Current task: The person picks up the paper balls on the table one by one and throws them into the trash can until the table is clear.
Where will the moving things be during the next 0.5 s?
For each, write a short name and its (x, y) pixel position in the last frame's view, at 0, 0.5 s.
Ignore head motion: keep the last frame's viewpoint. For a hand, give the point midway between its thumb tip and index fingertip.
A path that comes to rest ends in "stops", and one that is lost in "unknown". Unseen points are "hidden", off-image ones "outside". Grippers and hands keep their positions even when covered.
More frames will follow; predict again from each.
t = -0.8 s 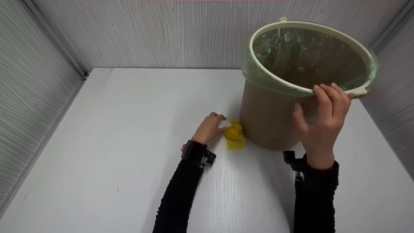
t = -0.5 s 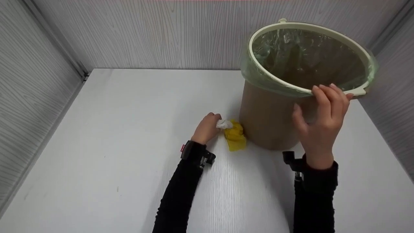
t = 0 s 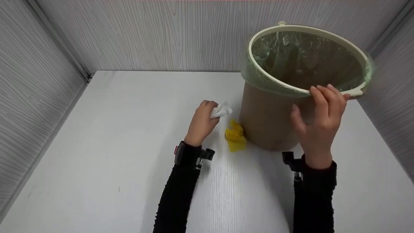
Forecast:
white crumpled paper ball: (221, 111) (231, 112)
left hand: (216, 109) (226, 108)

